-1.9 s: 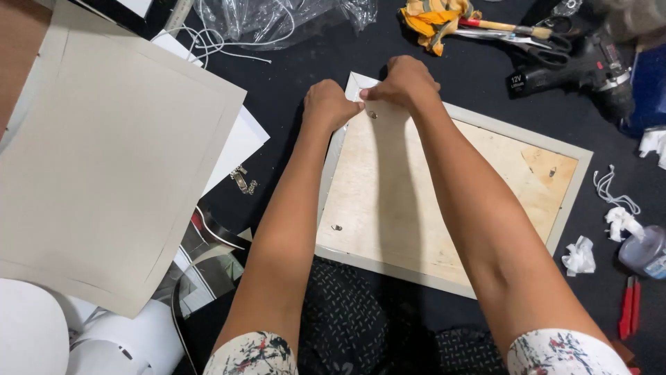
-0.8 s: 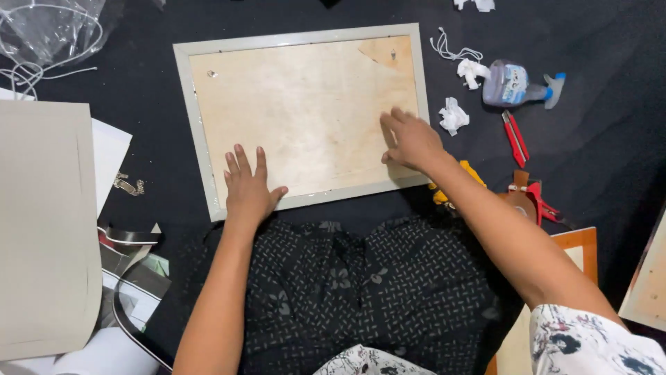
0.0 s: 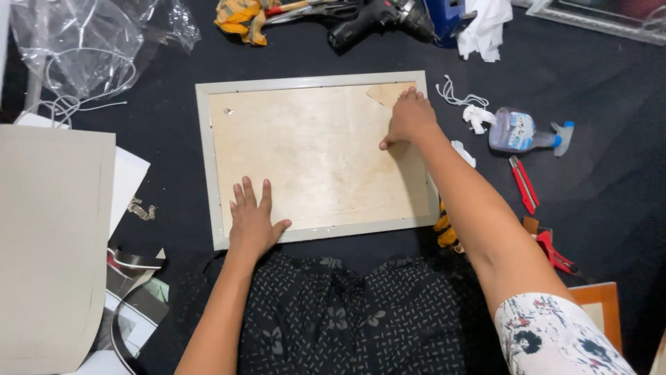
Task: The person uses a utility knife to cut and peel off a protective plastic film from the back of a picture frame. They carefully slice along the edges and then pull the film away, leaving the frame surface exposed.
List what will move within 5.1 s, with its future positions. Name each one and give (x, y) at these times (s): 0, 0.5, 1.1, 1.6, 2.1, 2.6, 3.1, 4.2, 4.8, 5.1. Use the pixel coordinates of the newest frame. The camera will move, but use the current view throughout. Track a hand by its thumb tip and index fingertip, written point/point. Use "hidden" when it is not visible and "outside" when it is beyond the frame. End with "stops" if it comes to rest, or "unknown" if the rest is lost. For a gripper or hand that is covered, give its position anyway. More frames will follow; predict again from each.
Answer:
plain red utility knife: (523, 183) (523, 183) (523, 183) (523, 183) (523, 183) (516, 176) (481, 200) (381, 193) (354, 232) (350, 232)
left hand: (290, 220)/(266, 182) (260, 178)/(221, 162) (234, 220)/(213, 213) (238, 228)/(203, 211) (252, 226)/(205, 215) (250, 221)/(204, 209) (340, 245)/(314, 216) (297, 180)/(255, 141) (335, 210)/(288, 163) (335, 209)/(287, 163)
right hand: (380, 148)/(404, 95) (318, 157)/(322, 102) (315, 178)/(331, 127) (345, 226)/(357, 195) (524, 163)/(526, 160) (507, 180)/(515, 170) (461, 167)/(458, 161) (378, 186)/(375, 184) (347, 226)/(355, 218) (346, 227)/(353, 221)

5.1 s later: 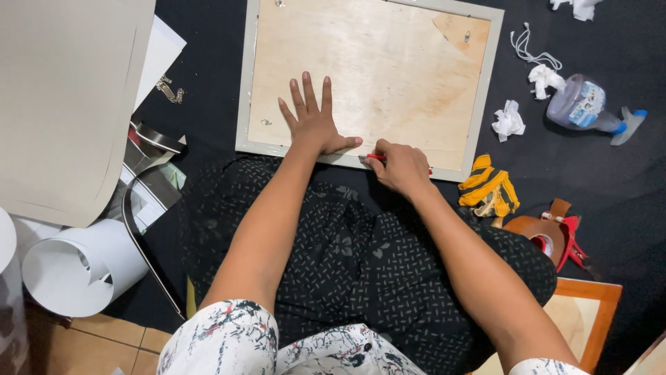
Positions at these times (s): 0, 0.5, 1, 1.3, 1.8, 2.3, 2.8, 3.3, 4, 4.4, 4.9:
plain red utility knife: (379, 158) (364, 157) (382, 126) (450, 149) (455, 166) (456, 164) (467, 168) (340, 152) (254, 147) (248, 148) (249, 143)
left hand: (363, 140)/(326, 79) (360, 144)/(325, 78) (362, 142)/(326, 79) (368, 139)/(328, 78) (429, 150)/(397, 87) (430, 151)/(398, 86) (429, 152)/(397, 86) (255, 114)/(205, 85) (257, 127)/(226, 110) stops
right hand: (369, 161)/(377, 158) (363, 156)/(378, 161) (389, 125)/(400, 130) (450, 155)/(458, 154) (450, 167)/(450, 168) (446, 164)/(446, 168) (459, 163)/(451, 171) (353, 153)/(359, 149) (291, 147)/(300, 143) (294, 143)/(302, 139) (293, 141)/(302, 136)

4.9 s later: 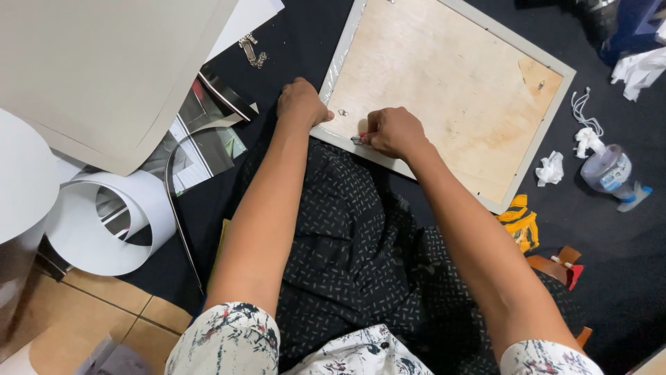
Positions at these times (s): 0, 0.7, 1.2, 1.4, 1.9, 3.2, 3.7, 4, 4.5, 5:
plain red utility knife: (363, 139) (360, 135) (366, 118) (369, 110) (362, 108) (391, 47) (386, 6) (376, 8) (383, 12) (388, 14)
left hand: (328, 114)/(299, 88) (327, 116)/(299, 88) (327, 117)/(301, 88) (330, 113)/(301, 87) (328, 106)/(303, 90) (359, 66)/(351, 60) (424, 89)/(391, 37) (424, 90)/(392, 44) (425, 91)/(393, 49) (422, 91)/(391, 38)
right hand: (363, 139)/(372, 136) (366, 132)/(365, 127) (362, 124)/(369, 121) (345, 89)/(351, 94) (343, 90)/(347, 95) (390, 46)/(395, 50) (393, 16)/(388, 4) (384, 14)/(382, 11) (385, 19)/(381, 13) (385, 23)/(384, 13)

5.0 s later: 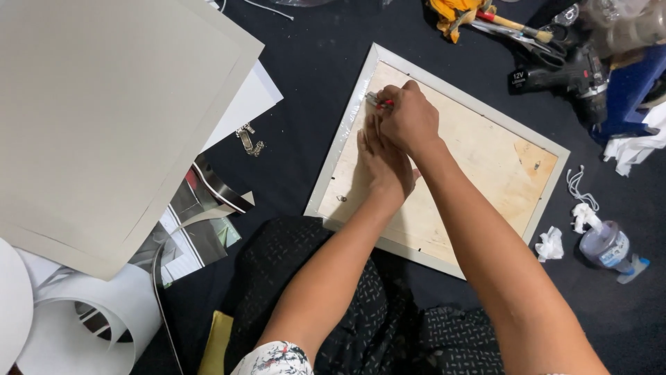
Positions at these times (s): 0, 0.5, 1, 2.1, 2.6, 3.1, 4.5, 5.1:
plain red utility knife: (386, 103) (421, 81) (419, 84) (513, 135) (490, 132) (474, 127) (548, 165) (537, 157)
left hand: (421, 173)/(389, 122) (426, 170)/(402, 119) (426, 169)/(402, 118) (473, 207)/(466, 159) (460, 203)/(452, 160) (458, 203)/(452, 158) (456, 219)/(452, 156) (457, 220)/(451, 157)
right hand: (383, 112)/(381, 101) (429, 80)/(421, 75) (425, 86)/(415, 82) (519, 150)/(513, 128) (493, 141)/(485, 123) (472, 153)/(476, 131) (552, 169)/(544, 153) (527, 177)/(533, 159)

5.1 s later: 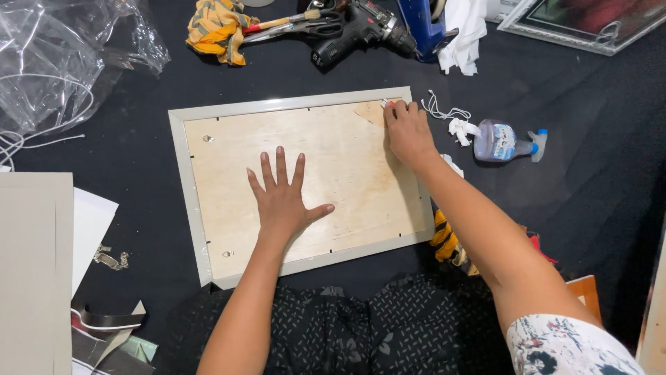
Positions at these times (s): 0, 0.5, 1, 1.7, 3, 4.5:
plain red utility knife: (390, 106) (437, 158) (421, 160) (408, 159) (434, 223) (474, 211)
left hand: (336, 209)/(302, 158) (337, 208)/(303, 156) (339, 208)/(303, 156) (338, 207)/(302, 157) (356, 257)/(342, 198) (348, 264)/(320, 192)
right hand: (394, 127)/(389, 110) (443, 143)/(441, 135) (424, 166)/(423, 151) (405, 174)/(410, 155) (428, 221)/(432, 202) (506, 163)/(509, 160)

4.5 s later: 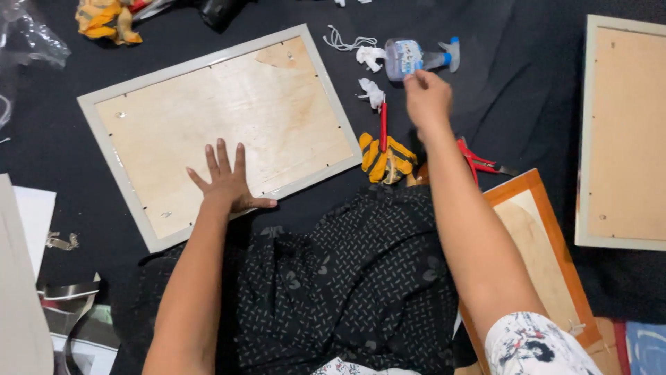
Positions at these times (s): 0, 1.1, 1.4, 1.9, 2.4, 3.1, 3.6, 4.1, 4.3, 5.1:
grey picture frame with plywood backing: (224, 133) (224, 133) (224, 133) (224, 133) (237, 135) (261, 121) stops
red and black utility knife with extended blade: (487, 166) (521, 127) (442, 76) (371, 99) (378, 88) (382, 79) (263, 116) (158, 120) (148, 117) (152, 118)
left hand: (279, 206)/(239, 146) (261, 193)/(227, 151) (136, 199)/(112, 198) (134, 198)/(122, 210) (149, 191)/(128, 210) (178, 185)/(168, 207) (112, 108)/(112, 113) (125, 103)/(121, 106) stops
right hand: (408, 74)/(415, 72) (514, 134)/(507, 131) (454, 62)/(437, 81) (370, 88)/(367, 108) (380, 88)/(372, 107) (381, 79)/(381, 100) (280, 124)/(274, 105) (168, 127)/(164, 112) (155, 121)/(151, 106) (160, 125)/(157, 112)

